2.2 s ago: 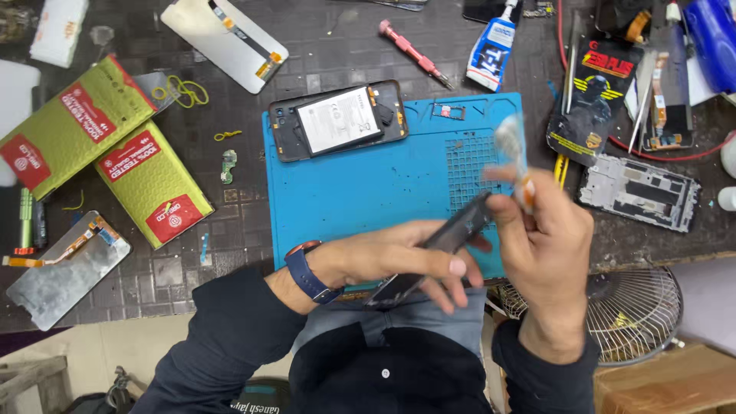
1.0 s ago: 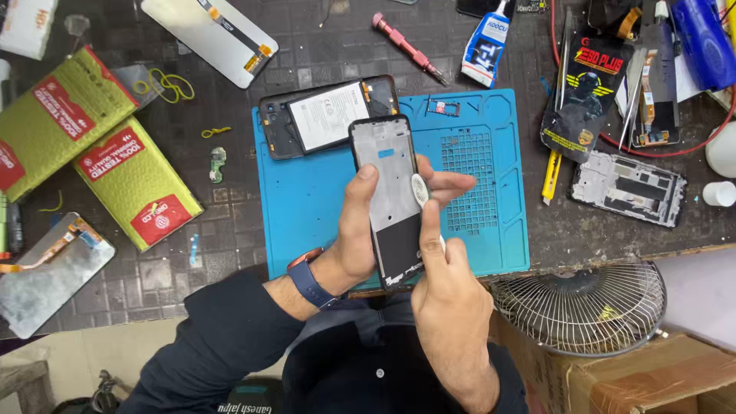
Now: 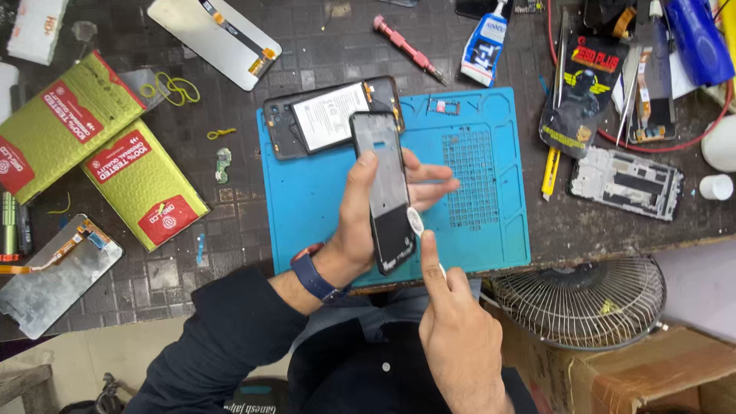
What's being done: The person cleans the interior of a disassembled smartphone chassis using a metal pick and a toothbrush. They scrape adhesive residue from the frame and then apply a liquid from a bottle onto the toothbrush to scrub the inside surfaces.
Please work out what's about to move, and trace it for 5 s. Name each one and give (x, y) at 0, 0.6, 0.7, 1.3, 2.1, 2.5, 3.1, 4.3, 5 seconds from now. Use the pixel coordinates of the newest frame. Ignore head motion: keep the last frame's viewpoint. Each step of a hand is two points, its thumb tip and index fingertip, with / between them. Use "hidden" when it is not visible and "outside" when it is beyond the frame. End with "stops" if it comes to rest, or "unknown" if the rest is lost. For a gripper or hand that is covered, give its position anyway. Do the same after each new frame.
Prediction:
smartphone chassis: (383, 192) (366, 185) (367, 185) (377, 194) (363, 186) (359, 186) (369, 188) (433, 242) (437, 246)
orange and white toothbrush: (439, 267) (445, 288) (445, 286) (457, 256) (455, 296) (453, 295) (476, 296) (536, 197) (545, 215)
left hand: (364, 153)/(417, 162) (344, 155)/(405, 152) (347, 159)/(406, 154) (341, 157)/(426, 164) (314, 169)/(418, 153) (312, 176)/(409, 151) (328, 162)/(392, 162) (456, 240)/(472, 246) (450, 251)/(445, 258)
right hand: (438, 292)/(429, 227) (445, 314)/(438, 259) (445, 312)/(437, 257) (455, 280)/(454, 223) (453, 310)/(452, 271) (448, 312)/(451, 267) (426, 291)/(455, 265) (491, 206)/(495, 199) (495, 225)/(501, 211)

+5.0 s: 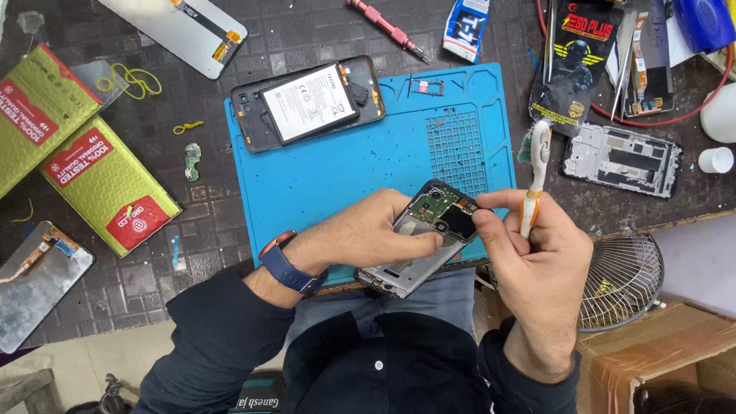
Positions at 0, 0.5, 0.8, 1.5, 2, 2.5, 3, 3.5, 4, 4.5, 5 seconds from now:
smartphone chassis: (420, 238) (420, 235) (422, 236) (427, 241) (428, 241) (408, 231) (389, 206) (392, 192) (389, 193) (385, 200) (382, 219)
orange and white toothbrush: (531, 201) (488, 236) (479, 249) (469, 270) (483, 265) (499, 262) (465, 275) (444, 282) (439, 273) (449, 283) (454, 326)
left hand: (434, 243)/(429, 249) (439, 238)/(432, 247) (439, 241)/(432, 246) (435, 249)/(419, 256) (439, 251)/(432, 254) (431, 223)/(449, 211) (382, 168)/(430, 173) (371, 138)/(427, 150) (360, 136)/(422, 143) (333, 149)/(410, 136) (326, 176)/(428, 152)
right hand: (479, 214)/(485, 199) (465, 221)/(473, 196) (454, 232)/(461, 208) (460, 253)/(455, 221) (459, 235)/(472, 214) (472, 250)/(495, 219) (446, 276)/(466, 243) (409, 284)/(435, 249) (397, 272)/(422, 245) (408, 272)/(426, 260) (402, 300)/(426, 292)

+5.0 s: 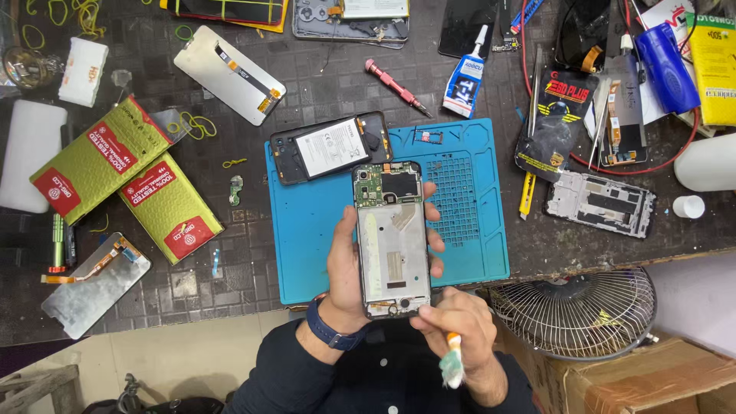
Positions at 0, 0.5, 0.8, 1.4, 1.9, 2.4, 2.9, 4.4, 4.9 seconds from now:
smartphone chassis: (391, 240) (397, 242) (397, 243) (392, 238) (392, 237) (390, 245) (378, 243) stops
orange and white toothbrush: (453, 342) (467, 359) (466, 353) (461, 345) (438, 308) (445, 301) (429, 300) (442, 292) (448, 288)
left hand: (346, 202)/(430, 186) (348, 205)/(440, 187) (351, 213)/(440, 187) (345, 215)/(430, 181) (391, 237)/(383, 181) (402, 241)/(388, 208) (370, 227)/(398, 213) (365, 222)/(402, 217) (364, 220)/(404, 214)
right hand: (408, 316)/(428, 308) (415, 321)/(435, 316) (416, 319)/(437, 313) (415, 312)/(434, 303) (413, 300)/(425, 290) (421, 300)/(425, 289) (407, 301)/(412, 302) (428, 296)/(431, 271) (439, 297)/(439, 267)

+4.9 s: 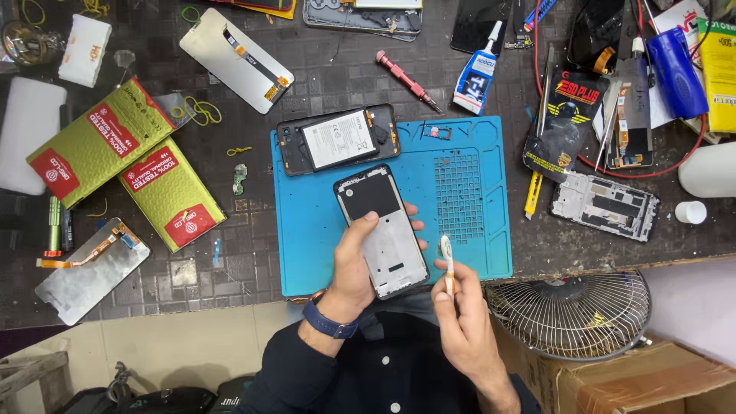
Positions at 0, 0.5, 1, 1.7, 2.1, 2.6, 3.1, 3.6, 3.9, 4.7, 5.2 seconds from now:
smartphone chassis: (381, 231) (380, 214) (380, 213) (374, 206) (370, 206) (375, 210) (382, 231) (368, 226) (356, 213) (382, 231) (396, 224)
orange and white toothbrush: (450, 284) (460, 281) (438, 295) (413, 304) (416, 298) (430, 312) (446, 351) (515, 273) (569, 218) (559, 194) (559, 194)
pointed metal tweezers: (545, 92) (545, 92) (545, 92) (545, 92) (545, 92) (545, 92) (545, 92) (545, 92) (545, 92) (545, 92) (576, 65)
black ESD Plus screen protector: (565, 123) (565, 123) (565, 123) (565, 123) (565, 123) (565, 123) (565, 123) (565, 123) (565, 123) (578, 107) (560, 116)
left hand: (369, 213)/(409, 208) (369, 195)/(407, 190) (333, 187)/(397, 177) (323, 185)/(391, 175) (315, 188)/(387, 177) (314, 190)/(392, 178) (295, 212)/(410, 192) (338, 214)/(374, 171) (351, 206)/(346, 168) (373, 240)/(357, 222) (387, 230)/(372, 209)
right hand: (440, 293)/(441, 263) (447, 289)/(476, 253) (427, 301)/(431, 261) (413, 319)/(403, 274) (418, 318)/(412, 272) (426, 334)/(423, 289) (441, 366)/(447, 325) (505, 287)/(518, 249) (558, 227)/(571, 212) (528, 113)/(558, 95) (588, 86)/(587, 83)

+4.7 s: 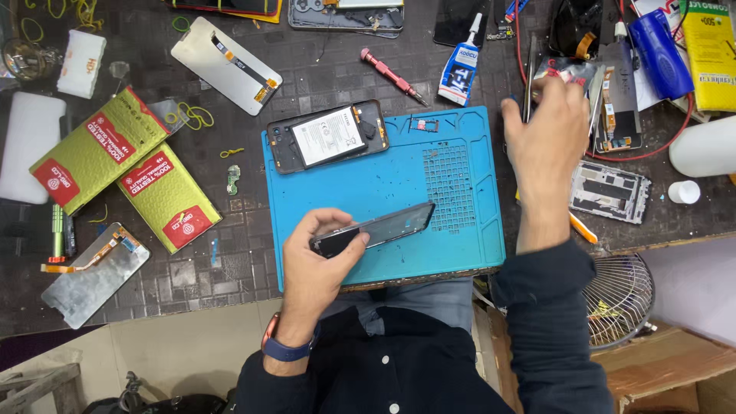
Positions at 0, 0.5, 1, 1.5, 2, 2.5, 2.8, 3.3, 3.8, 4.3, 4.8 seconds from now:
smartphone chassis: (373, 229) (385, 222) stops
pointed metal tweezers: (529, 78) (554, 57) (496, 240) (489, 237) (482, 238) (443, 249) (474, 239) (464, 240) (494, 231) (477, 253) (458, 263)
black ESD Plus screen protector: (558, 98) (541, 109) stops
left hand: (364, 238)/(348, 221) (377, 227)/(362, 208) (379, 226)/(363, 209) (376, 224)/(361, 209) stops
right hand: (511, 106)/(538, 87) (566, 76)/(565, 74) (469, 234)/(487, 229) (464, 232)/(480, 227) (452, 233)/(461, 229) (420, 247)/(426, 244) (445, 232)/(453, 232) (438, 236)/(443, 233) (468, 225)/(475, 223) (454, 239)/(459, 231) (447, 244)/(450, 237)

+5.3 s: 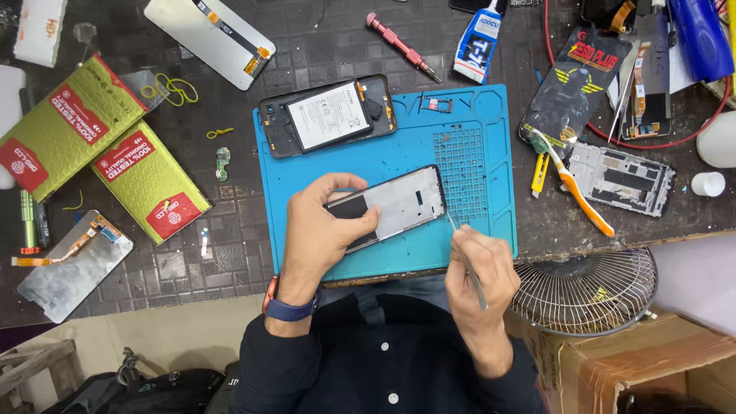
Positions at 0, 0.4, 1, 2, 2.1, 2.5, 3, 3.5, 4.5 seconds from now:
pointed metal tweezers: (467, 261) (467, 261) (462, 231) (459, 208) (453, 207) (449, 209) (443, 215) (438, 217) (672, 128)
right hand: (455, 235)/(460, 230) (454, 238)/(459, 235) (457, 213)/(453, 204) (448, 194)/(442, 182) (447, 197)/(441, 185) (440, 196)/(434, 188) (433, 204)/(430, 195) (433, 205)/(428, 195) (637, 134)/(671, 127)

